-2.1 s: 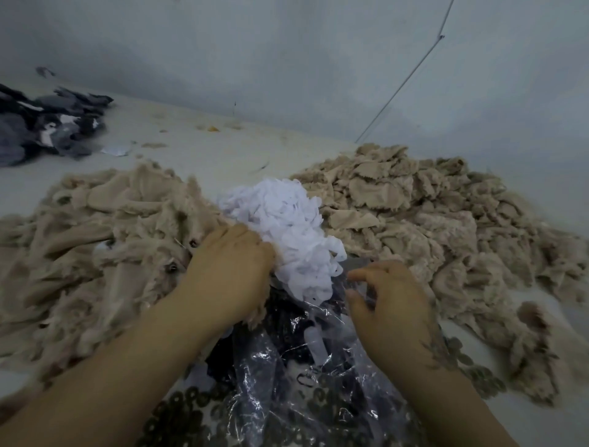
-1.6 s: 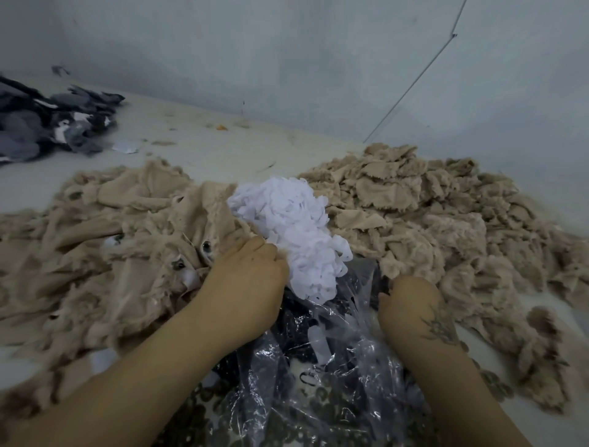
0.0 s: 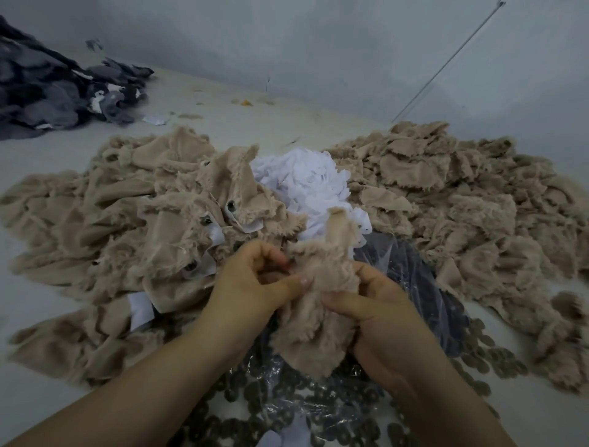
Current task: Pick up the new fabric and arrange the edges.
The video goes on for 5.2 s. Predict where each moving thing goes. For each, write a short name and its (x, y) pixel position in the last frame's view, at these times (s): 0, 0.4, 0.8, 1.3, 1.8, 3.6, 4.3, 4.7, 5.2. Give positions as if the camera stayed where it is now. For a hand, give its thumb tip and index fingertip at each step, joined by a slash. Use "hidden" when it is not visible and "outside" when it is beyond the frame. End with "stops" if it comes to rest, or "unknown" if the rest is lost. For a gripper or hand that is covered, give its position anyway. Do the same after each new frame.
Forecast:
beige furry fabric piece: (318, 300) (307, 307) (322, 306) (303, 309) (309, 315) (320, 319) stops
clear plastic bag of dark parts: (407, 281) (407, 281) (407, 281) (407, 281) (407, 281) (371, 335) (378, 333) (376, 336) (374, 336)
left hand: (318, 285)/(293, 271) (283, 265)/(287, 251) (324, 273)/(299, 272) (295, 254)/(290, 279) (299, 257)/(291, 288) (311, 268)/(312, 287) (313, 271)/(312, 292) stops
right hand: (319, 297)/(315, 267) (333, 272)/(319, 259) (326, 268)/(298, 269) (330, 265)/(304, 262) (329, 269)/(308, 262) (373, 303)/(372, 290) (403, 298)/(395, 283) (375, 281)/(378, 278) (379, 286)/(376, 269)

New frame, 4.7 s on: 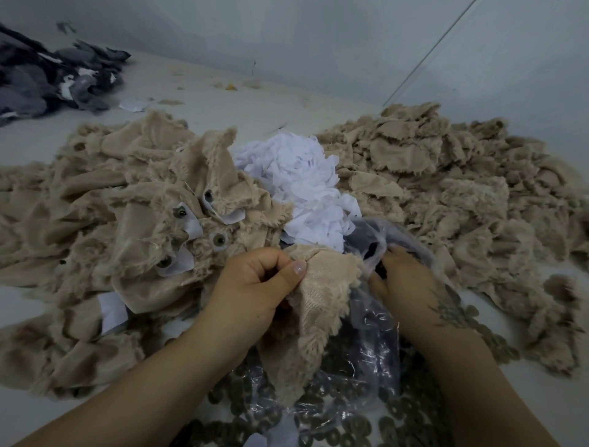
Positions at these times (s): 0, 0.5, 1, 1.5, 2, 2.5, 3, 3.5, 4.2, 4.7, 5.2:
beige furry fabric piece: (311, 315) (311, 315) (310, 314) (310, 315) (306, 308) (322, 312) (321, 314) (319, 314) (322, 311) stops
clear plastic bag of dark parts: (366, 327) (365, 327) (366, 325) (370, 321) (349, 350) stops
left hand: (301, 264)/(299, 287) (302, 263)/(301, 288) (302, 264)/(301, 289) (301, 264)/(300, 287) (295, 253)/(297, 275) (307, 264)/(304, 281) (313, 269)/(303, 286) (312, 269)/(302, 285) (314, 261)/(311, 282) (314, 264)/(307, 287) (309, 273)/(292, 294)
right hand: (366, 270)/(368, 267) (370, 276)/(367, 258) (366, 291)/(375, 290) (396, 276)/(385, 267) (348, 272)/(347, 274) (318, 289)/(307, 284) (315, 285)/(306, 267) (316, 254)/(321, 284) (326, 266)/(319, 254) (328, 268)/(316, 259) (322, 266)/(343, 227)

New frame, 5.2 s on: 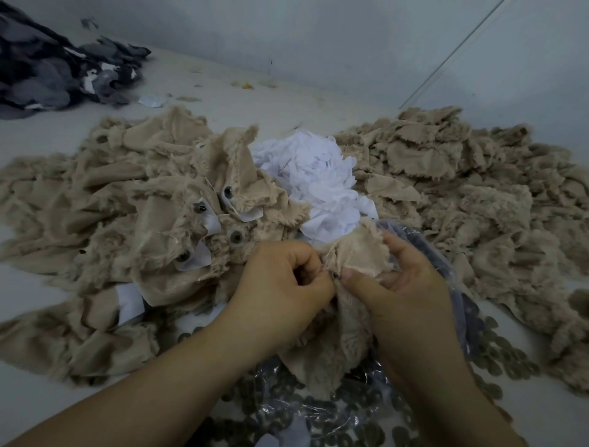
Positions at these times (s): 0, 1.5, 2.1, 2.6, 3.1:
left hand: (327, 274)/(310, 295) (321, 271)/(319, 274) (322, 276)/(320, 280) (316, 262)/(317, 276) (321, 260)/(323, 272)
right hand: (340, 268)/(363, 229) (335, 269)/(363, 241) (343, 268)/(318, 269) (345, 263)/(325, 261) (345, 264)/(323, 263)

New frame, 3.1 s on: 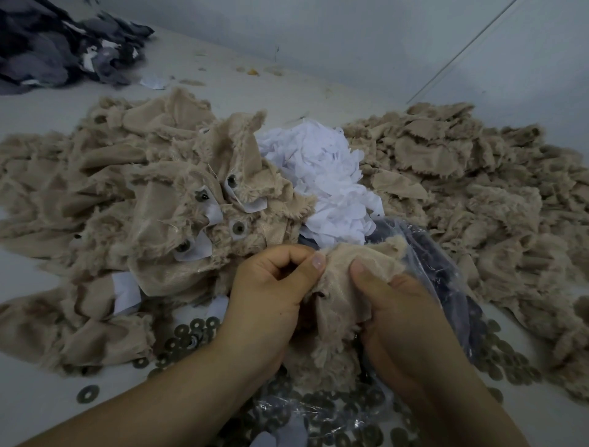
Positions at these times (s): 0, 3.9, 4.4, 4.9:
left hand: (327, 257)/(328, 269) (314, 259)/(311, 263) (321, 264)/(321, 268) (329, 267)/(327, 271)

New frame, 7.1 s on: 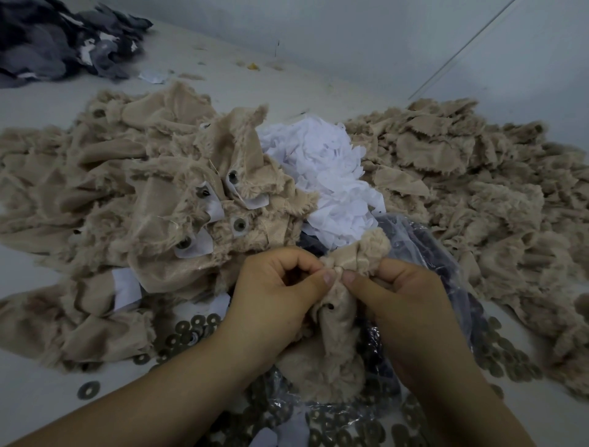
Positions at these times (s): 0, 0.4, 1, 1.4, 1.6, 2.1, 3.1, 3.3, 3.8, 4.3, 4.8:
beige furry fabric piece: (335, 323) (334, 325) (334, 324) (339, 323) (337, 328) (326, 336) (320, 333) (321, 330) (319, 333) stops
left hand: (334, 271)/(332, 279) (331, 268)/(335, 276) (332, 272)/(329, 280) (335, 276)/(341, 273) (337, 276)/(341, 275) (327, 290)/(334, 283) (345, 200)/(339, 188) (346, 215)/(343, 219) (352, 243)/(365, 249) (337, 221)/(338, 216) (364, 256)/(351, 255)
right hand: (339, 276)/(332, 270) (338, 274)/(332, 271) (344, 282)/(333, 273) (344, 275)/(383, 213) (341, 273)/(344, 236) (338, 281)/(338, 264) (339, 282)/(347, 242) (344, 280)/(360, 227) (338, 281)/(352, 221) (338, 281)/(353, 238) (344, 283)/(331, 252)

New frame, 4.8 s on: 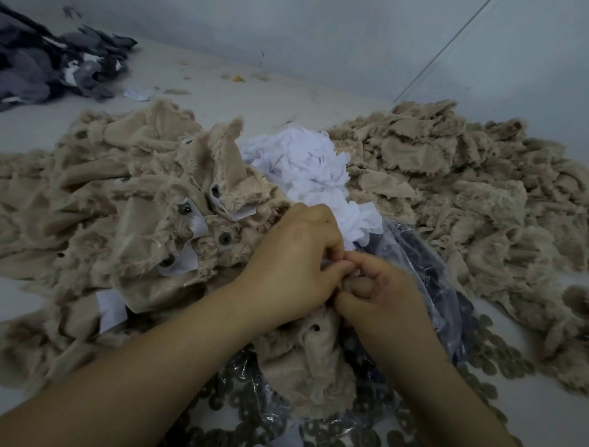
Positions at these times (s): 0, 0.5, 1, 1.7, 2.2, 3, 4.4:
small white fabric strip: hidden (333, 268) (334, 273) (324, 278) (323, 282) (336, 263) (329, 267)
left hand: (349, 262)/(336, 263) (328, 241)/(353, 246) (315, 233)/(340, 233) (283, 220)/(300, 226) (328, 279)/(333, 272) (308, 244)/(345, 214) (330, 256)/(329, 266)
right hand: (331, 291)/(316, 261) (332, 284)/(333, 282) (328, 281)/(328, 278) (322, 288)/(322, 284) (318, 284)/(327, 270) (330, 294)/(317, 282) (325, 297)/(315, 272)

